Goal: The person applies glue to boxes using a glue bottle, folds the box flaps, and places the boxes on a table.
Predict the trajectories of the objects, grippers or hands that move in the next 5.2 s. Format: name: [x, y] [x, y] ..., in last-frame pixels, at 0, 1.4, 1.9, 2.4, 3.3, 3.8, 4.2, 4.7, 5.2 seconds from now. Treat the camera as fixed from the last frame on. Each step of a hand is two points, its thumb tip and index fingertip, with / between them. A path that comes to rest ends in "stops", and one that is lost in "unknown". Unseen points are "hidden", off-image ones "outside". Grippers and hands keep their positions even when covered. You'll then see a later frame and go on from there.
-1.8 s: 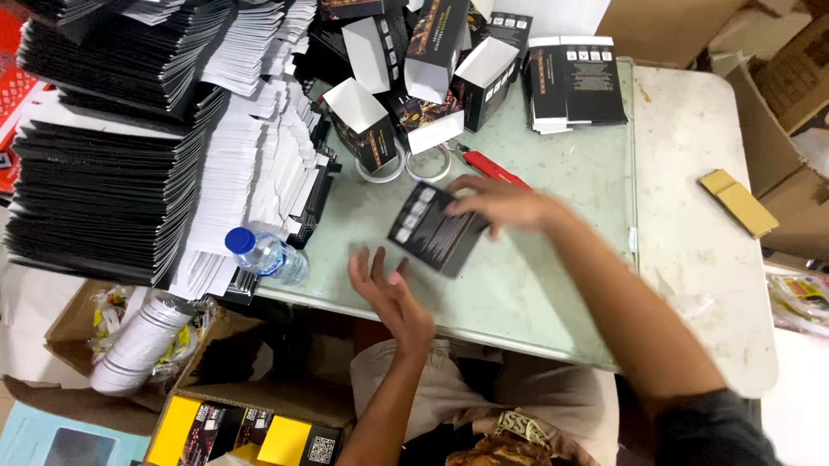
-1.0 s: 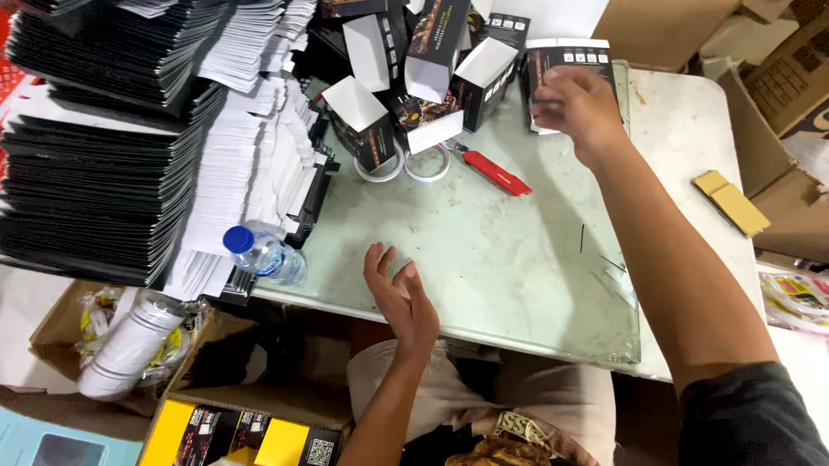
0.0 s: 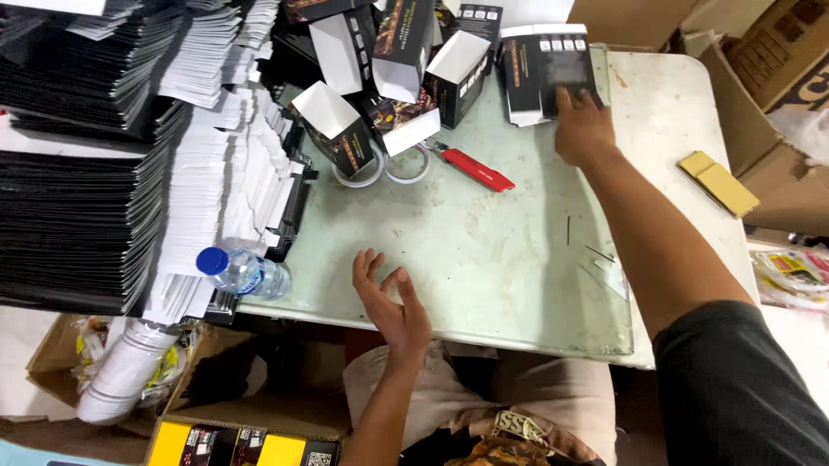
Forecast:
black coffee carton with white interior: [549, 71] [462, 317] [501, 387] [520, 397] [522, 358] [441, 311] [513, 313] [510, 300] [504, 290]
left hand: [395, 273]/[361, 253] [411, 311]/[392, 277] [457, 422]/[444, 300] outside/[485, 346] [515, 374]/[465, 308] [404, 296]/[395, 283] [453, 332]/[368, 287] [484, 319]/[443, 265] [485, 327]/[468, 270]
right hand: [561, 126]/[561, 89] [503, 353]/[545, 270] [520, 449]/[519, 298] outside/[472, 360] [560, 343]/[519, 300] [570, 411]/[528, 312] [527, 353]/[583, 283] [530, 327]/[579, 262] [530, 316]/[540, 259]

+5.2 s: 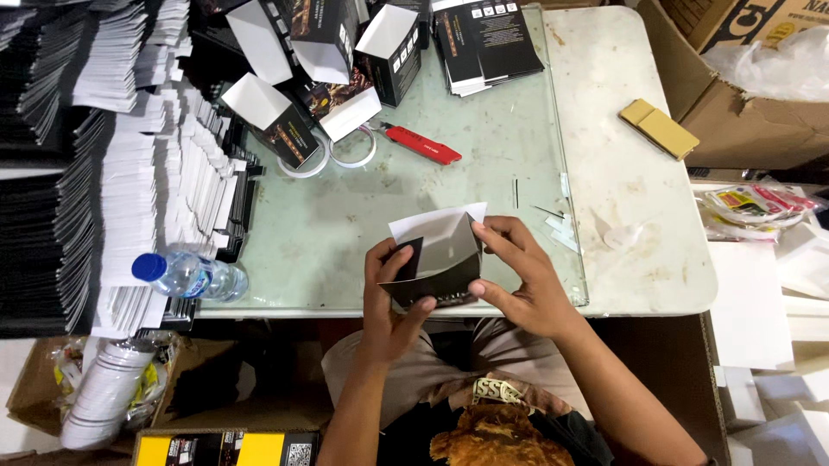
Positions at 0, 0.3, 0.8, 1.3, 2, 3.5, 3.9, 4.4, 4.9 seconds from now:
black coffee carton with white interior: [437, 259] [436, 255] [433, 256] [430, 257] [429, 270] [449, 255] [455, 272] stops
left hand: [429, 299]/[409, 246] [425, 302]/[393, 249] [443, 303]/[408, 251] [431, 312]/[421, 260] [418, 294]/[414, 282] [461, 306]/[445, 273] [417, 266]/[417, 223] [417, 277]/[418, 246] [442, 304]/[422, 246]
right hand: [471, 282]/[474, 225] [471, 287]/[482, 209] [462, 299]/[478, 241] [446, 288]/[453, 259] [453, 295]/[454, 258] [459, 300]/[445, 271] [473, 309]/[455, 269] [454, 301]/[449, 264] [461, 303]/[455, 268]

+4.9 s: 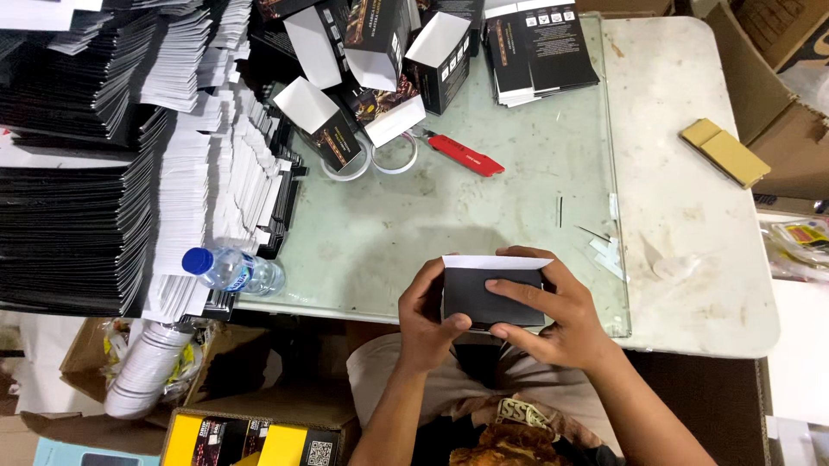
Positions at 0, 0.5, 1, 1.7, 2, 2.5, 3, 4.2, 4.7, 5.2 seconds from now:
black coffee carton with white interior: [494, 293] [495, 291] [496, 288] [496, 288] [495, 288] [494, 288] [501, 295] [481, 291] [472, 311] [509, 329]
small white glue bottle: [674, 267] [674, 267] [674, 267] [674, 267] [674, 267] [674, 267] [674, 267] [674, 267] [660, 275] [624, 408]
left hand: [474, 321]/[458, 259] [473, 315]/[447, 258] [468, 312]/[471, 290] [476, 317]/[460, 281] [484, 320]/[440, 268] [479, 325]/[452, 283] [489, 323]/[466, 281] [485, 313]/[452, 293] [482, 332]/[439, 287] [523, 362]/[475, 300]
right hand: [495, 323]/[491, 286] [497, 324]/[493, 285] [501, 324]/[499, 282] [515, 317]/[527, 270] [516, 317]/[524, 273] [518, 317]/[522, 277] [513, 319]/[529, 277] [655, 309]/[690, 291] [660, 283]/[658, 274] [622, 420]/[610, 398]

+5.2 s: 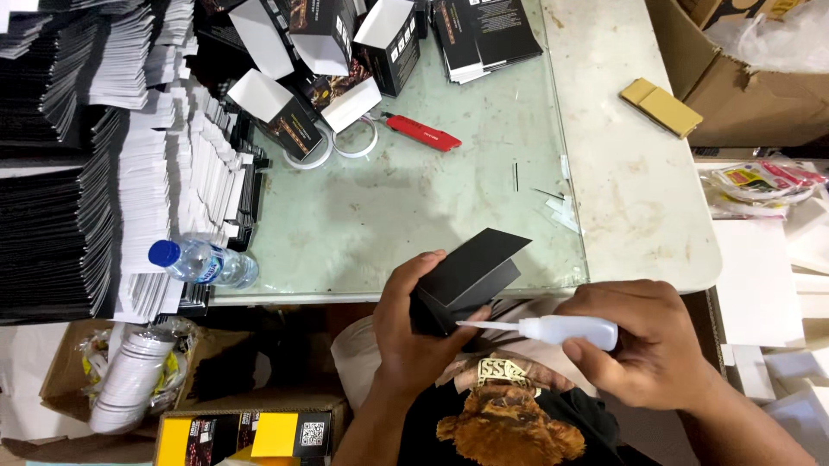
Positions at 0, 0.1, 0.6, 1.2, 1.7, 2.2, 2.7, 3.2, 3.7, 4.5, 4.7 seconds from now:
black coffee carton with white interior: [466, 281] [467, 282] [473, 284] [473, 286] [467, 288] [452, 287] [454, 287] [459, 286] [459, 288] [454, 297] [456, 299]
small white glue bottle: [567, 331] [564, 332] [556, 325] [554, 321] [572, 306] [605, 285] [610, 282] [594, 295] [572, 306] [667, 212] [649, 226]
left hand: [483, 310]/[432, 258] [485, 311]/[434, 259] [488, 311]/[440, 261] [486, 314]/[445, 261] [483, 315]/[429, 259] [470, 311]/[417, 259] [470, 313]/[414, 260] [473, 314]/[415, 259] [476, 315]/[416, 261] [457, 319]/[410, 253] [462, 326]/[410, 255]
right hand: [564, 340]/[557, 327] [558, 336]/[555, 330] [548, 328]/[552, 333] [547, 323]/[553, 330] [570, 307]/[570, 315] [600, 287]/[607, 302] [604, 284]/[613, 301] [586, 296]/[586, 303] [560, 308]/[567, 318] [653, 229]/[655, 215] [640, 232]/[653, 238]

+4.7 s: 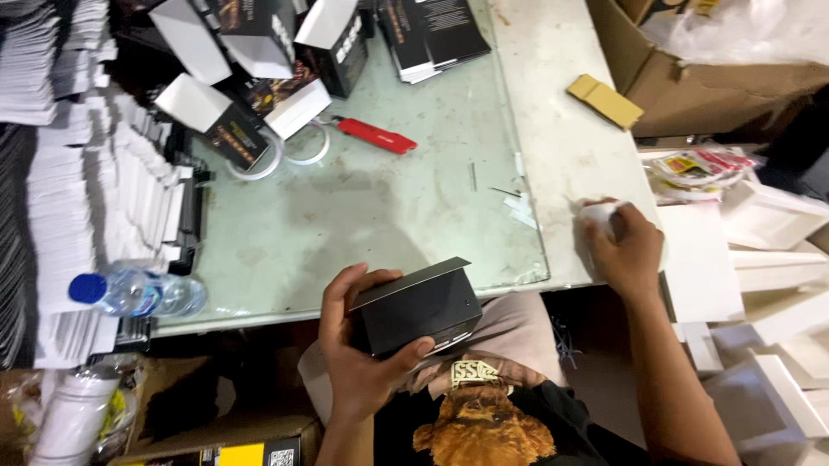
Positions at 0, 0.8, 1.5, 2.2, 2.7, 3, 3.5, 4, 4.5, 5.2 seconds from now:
black coffee carton with white interior: [417, 309] [474, 358] [470, 367] stops
left hand: [424, 338]/[366, 267] [477, 397]/[409, 302] [480, 411]/[410, 298] [480, 412]/[402, 355] [485, 416]/[403, 358] [483, 411]/[402, 352] [488, 409]/[407, 357] [490, 408]/[408, 357] [485, 405]/[406, 357] [479, 408]/[404, 357]
right hand: [592, 223]/[604, 227] [507, 381]/[465, 343] [505, 403]/[464, 372] [505, 394]/[465, 363] [508, 401]/[466, 368] [507, 400]/[463, 368] [511, 395]/[467, 362] [518, 393]/[470, 362] [511, 399]/[467, 367] [503, 401]/[460, 371]

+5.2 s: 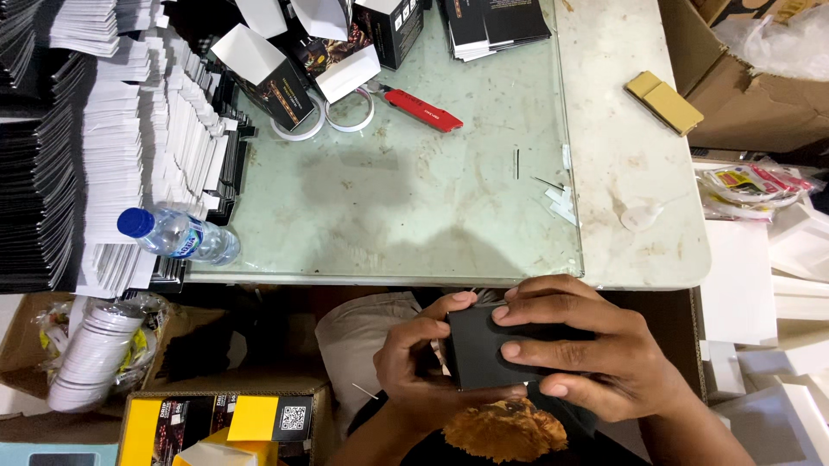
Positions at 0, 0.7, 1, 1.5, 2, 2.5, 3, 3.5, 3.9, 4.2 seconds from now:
black coffee carton with white interior: [510, 344] [509, 343] [508, 340] [506, 334] [502, 326] [493, 322] [492, 325] [479, 300] [458, 245] [419, 239]
left hand: [514, 391]/[446, 330] [517, 387]/[452, 327] [518, 384]/[462, 332] [513, 377]/[466, 338] [497, 364]/[455, 330] [486, 356]/[458, 338] [479, 362]/[457, 331] [467, 340]/[434, 293] [439, 291]/[422, 234] [412, 256]/[392, 209]
right hand: [551, 385]/[505, 351] [547, 385]/[504, 359] [547, 380]/[505, 355] [536, 382]/[499, 349] [521, 369]/[495, 338] [518, 373]/[502, 344] [537, 375]/[523, 351] [505, 352]/[506, 285] [621, 284]/[686, 224] [633, 230]/[660, 218]

